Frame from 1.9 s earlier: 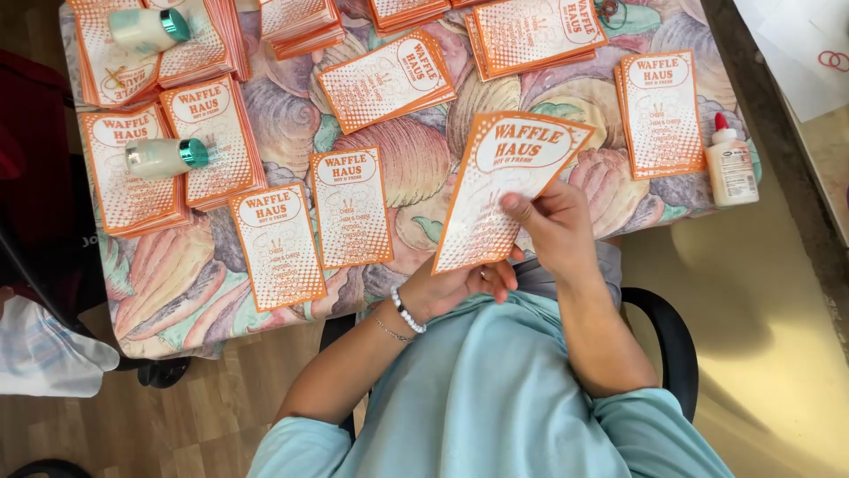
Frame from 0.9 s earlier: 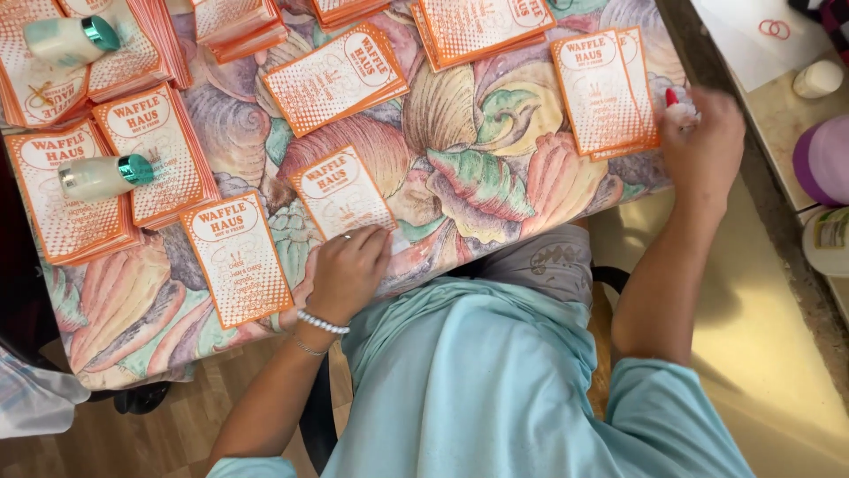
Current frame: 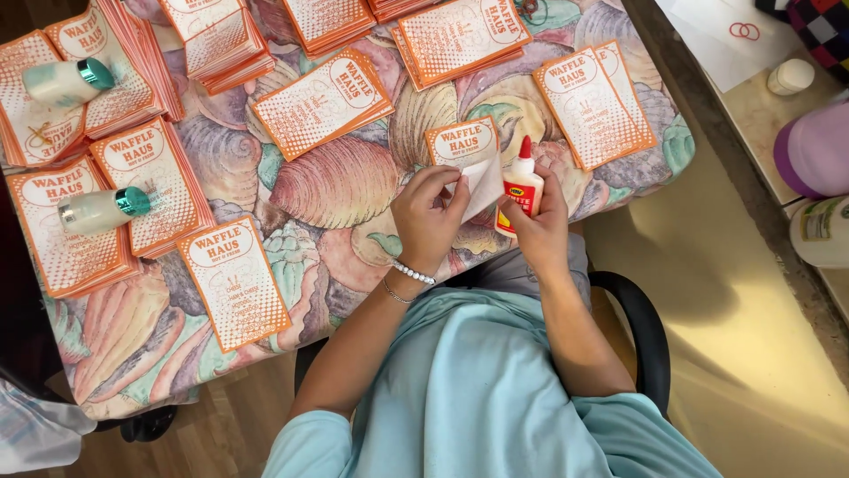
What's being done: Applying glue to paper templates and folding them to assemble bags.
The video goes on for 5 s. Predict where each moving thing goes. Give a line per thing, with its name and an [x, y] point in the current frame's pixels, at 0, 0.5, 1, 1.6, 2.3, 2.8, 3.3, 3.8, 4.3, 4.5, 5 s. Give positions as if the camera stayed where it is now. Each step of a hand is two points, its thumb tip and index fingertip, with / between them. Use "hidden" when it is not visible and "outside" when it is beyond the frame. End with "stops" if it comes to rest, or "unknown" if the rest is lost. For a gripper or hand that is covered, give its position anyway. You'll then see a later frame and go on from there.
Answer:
white glue bottle with red nozzle: [520, 195] [516, 199] [502, 182] [511, 173] [668, 175] [568, 186] [468, 217] [456, 220] [468, 232] [461, 230] [468, 226]
left hand: [463, 177]/[461, 176] [452, 174]/[452, 171] [429, 253]/[416, 258] [420, 245]/[428, 218] [422, 261]/[431, 232] [426, 265]/[434, 239] [431, 268]/[437, 243] [439, 312]/[437, 242] [431, 323]/[437, 246] [427, 325]/[437, 246] [423, 324]/[437, 246]
right hand: [496, 205]/[520, 169] [499, 199]/[524, 170] [492, 197]/[503, 162] [509, 186]/[533, 161] [657, 179]/[712, 160] [571, 184]/[619, 172] [473, 216]/[490, 192] [462, 220]/[481, 198] [470, 232]/[497, 208] [467, 227]/[492, 202] [473, 220]/[494, 198]

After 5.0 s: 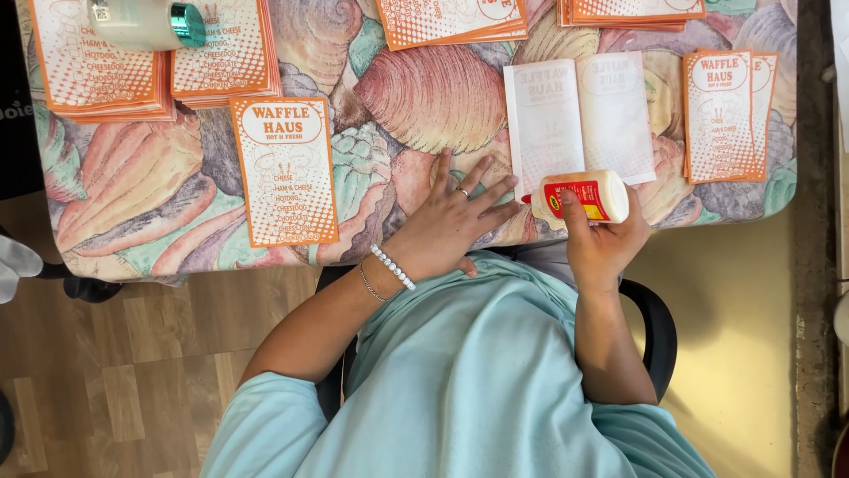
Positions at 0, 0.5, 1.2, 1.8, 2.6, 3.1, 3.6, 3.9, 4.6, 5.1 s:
white glue bottle with red nozzle: [581, 198] [576, 197] [619, 190] [687, 186] [743, 183] [609, 186] [586, 168] [583, 144] [575, 76] [570, 26]
left hand: [468, 280]/[518, 205] [456, 276]/[517, 205] [453, 271]/[518, 205] [456, 266]/[518, 205] [457, 258]/[518, 204] [464, 231]/[510, 207] [480, 218]/[509, 206] [480, 221]/[508, 207] stops
right hand: [567, 192]/[599, 176] [565, 191]/[596, 178] [609, 184]/[637, 169] [687, 171]/[707, 174] [750, 168]/[764, 178] [603, 180]/[625, 168] [575, 159]/[602, 144] [572, 133]/[598, 118] [564, 66]/[586, 60] [559, 11]/[581, 11]

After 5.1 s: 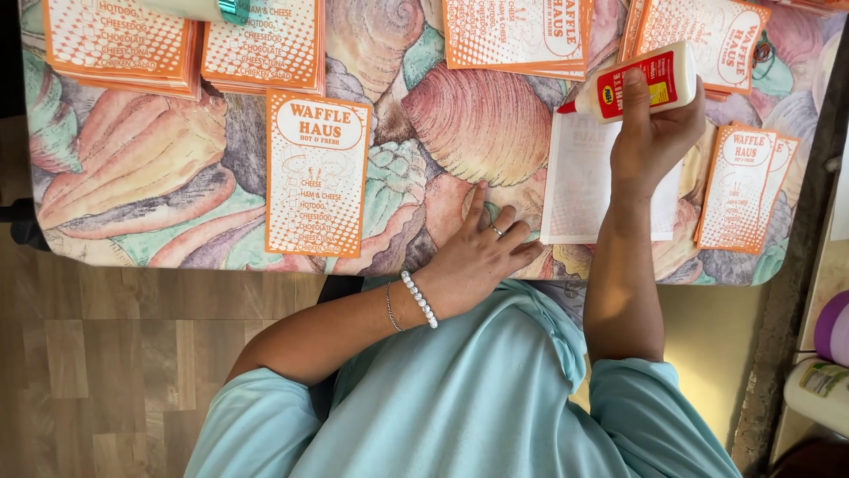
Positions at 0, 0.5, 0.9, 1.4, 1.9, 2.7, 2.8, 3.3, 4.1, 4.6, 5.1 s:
orange and white Waffle Haus paper bag: [610, 179] [610, 179] [587, 170] [591, 190] [643, 215] [558, 285] [557, 272] [640, 272] [650, 297] [666, 285] [654, 288]
white glue bottle with red nozzle: [637, 85] [783, 193] [794, 278] [773, 251] [799, 266] stops
left hand: [507, 261]/[537, 245] [573, 218]/[602, 185] [599, 134]/[671, 80] [600, 158]/[650, 115] [615, 213]/[625, 219] [548, 261]/[595, 289] [542, 248]/[609, 254] [644, 279]/[645, 271] [697, 277]/[698, 274] [707, 288]/[713, 282] [708, 298]/[710, 290]
right hand: [634, 71]/[652, 74] [790, 188]/[783, 181] [806, 281]/[801, 303] [782, 253]/[770, 273] outside [625, 283]/[624, 279] [650, 292]/[653, 284] [697, 326]/[815, 263] [721, 303]/[825, 273] [692, 299]/[822, 275] [685, 304]/[826, 274]

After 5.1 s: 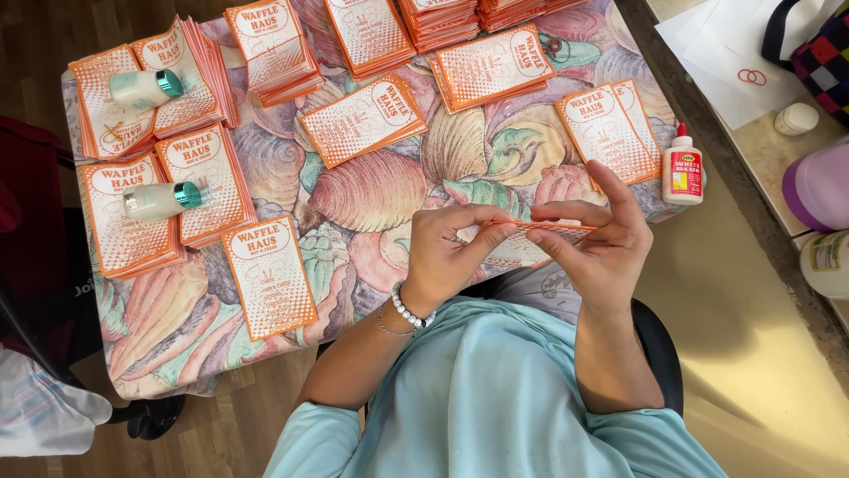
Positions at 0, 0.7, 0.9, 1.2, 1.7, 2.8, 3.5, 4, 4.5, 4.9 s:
orange and white Waffle Haus paper bag: [521, 242] [511, 247] [510, 251] [514, 255] [531, 231] [510, 235] [517, 242] [515, 228] [458, 232] [467, 228]
left hand: [513, 224]/[511, 218] [491, 230]/[486, 227] [489, 236]/[484, 233] [476, 229]/[475, 226] [513, 218]/[505, 212] [450, 218]/[443, 207] [444, 219]/[443, 217] [442, 218]/[440, 212] [446, 216]/[447, 208] [453, 220]/[454, 213]
right hand: [527, 239]/[593, 164] [533, 234]/[596, 160] [559, 233]/[622, 160] [573, 225]/[626, 168] [577, 221]/[639, 159] [561, 231]/[590, 175] [600, 208]/[652, 165] [587, 205]/[618, 166] [465, 204]/[469, 203] [476, 207]/[477, 213]

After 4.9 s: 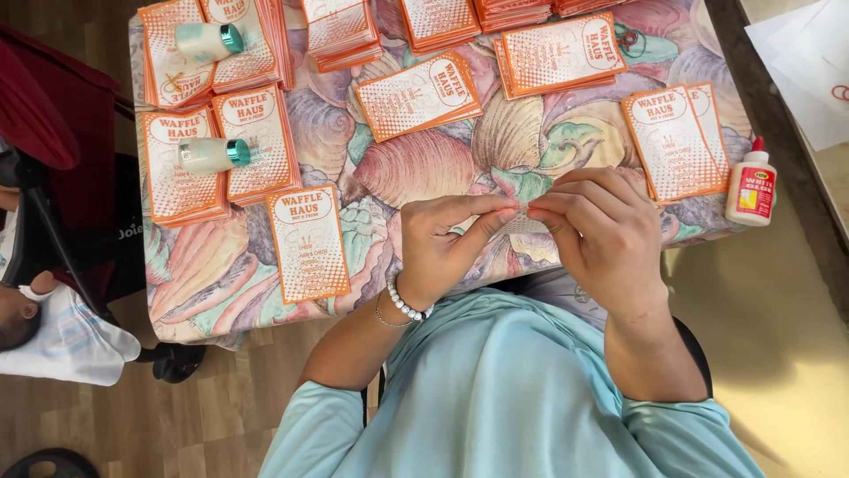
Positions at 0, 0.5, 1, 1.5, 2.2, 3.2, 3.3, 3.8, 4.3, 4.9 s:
orange and white Waffle Haus paper bag: [523, 220] [534, 221] [532, 210] [537, 225] [525, 213] [486, 216] [483, 216] [489, 223] [509, 246] [516, 233]
left hand: [509, 210]/[512, 204] [474, 202]/[476, 199] [441, 182]/[440, 180] [451, 193]/[450, 190] [452, 184]/[452, 183] [397, 186]/[400, 191] [396, 187]/[395, 186] [417, 194]/[424, 195] [491, 216]/[498, 217] [506, 219]/[506, 220]
right hand: [536, 200]/[535, 207] [588, 188]/[591, 198] [607, 218]/[678, 123] [613, 187]/[666, 133] [656, 160]/[650, 139] [646, 208]/[668, 210] [628, 200]/[643, 181] [568, 195]/[608, 138] [511, 216]/[507, 217] [571, 242]/[579, 183]

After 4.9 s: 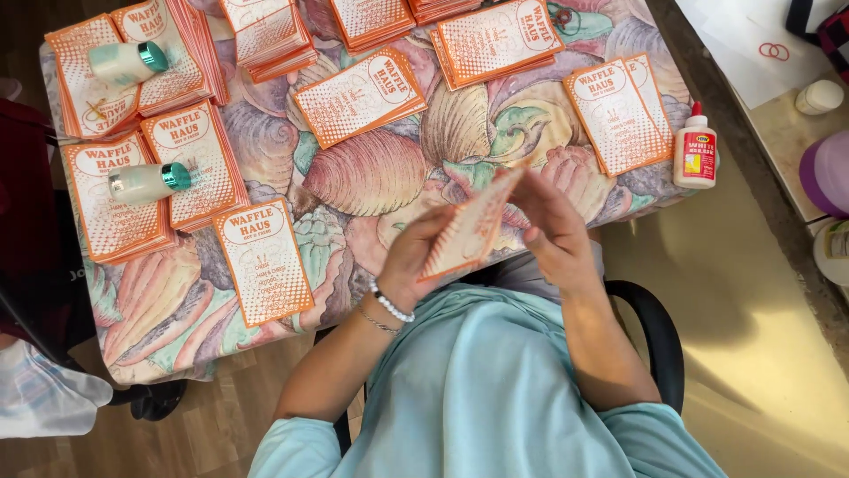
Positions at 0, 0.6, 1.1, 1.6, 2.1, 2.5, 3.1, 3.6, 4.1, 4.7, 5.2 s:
orange and white Waffle Haus paper bag: [471, 226] [578, 141] [607, 117] stops
orange and white Waffle Haus paper bag: [265, 263] [265, 263] [265, 263] [265, 263] [277, 276] [366, 214] [486, 164] [476, 173] stops
white glue bottle with red nozzle: [695, 153] [695, 153] [695, 153] [695, 153] [694, 147] [762, 159] [555, 193] [560, 145] [491, 217] [504, 235] [483, 230]
left hand: [460, 213]/[460, 213] [446, 229]/[448, 218] [363, 141]/[322, 63] [335, 151]/[298, 134] [292, 324]/[309, 303] [361, 257]/[347, 243] [439, 168]/[428, 154] [433, 238]/[436, 215] [431, 273]/[447, 250] stops
right hand: [524, 229]/[525, 168] [600, 114]/[600, 123] [635, 92]/[648, 80] [611, 150]/[624, 141] [682, 185]/[700, 144] [752, 174]/[776, 167] [585, 173]/[540, 172] [591, 118]/[576, 125] [479, 231]/[506, 210] [488, 238]/[531, 218] [471, 231]/[503, 217]

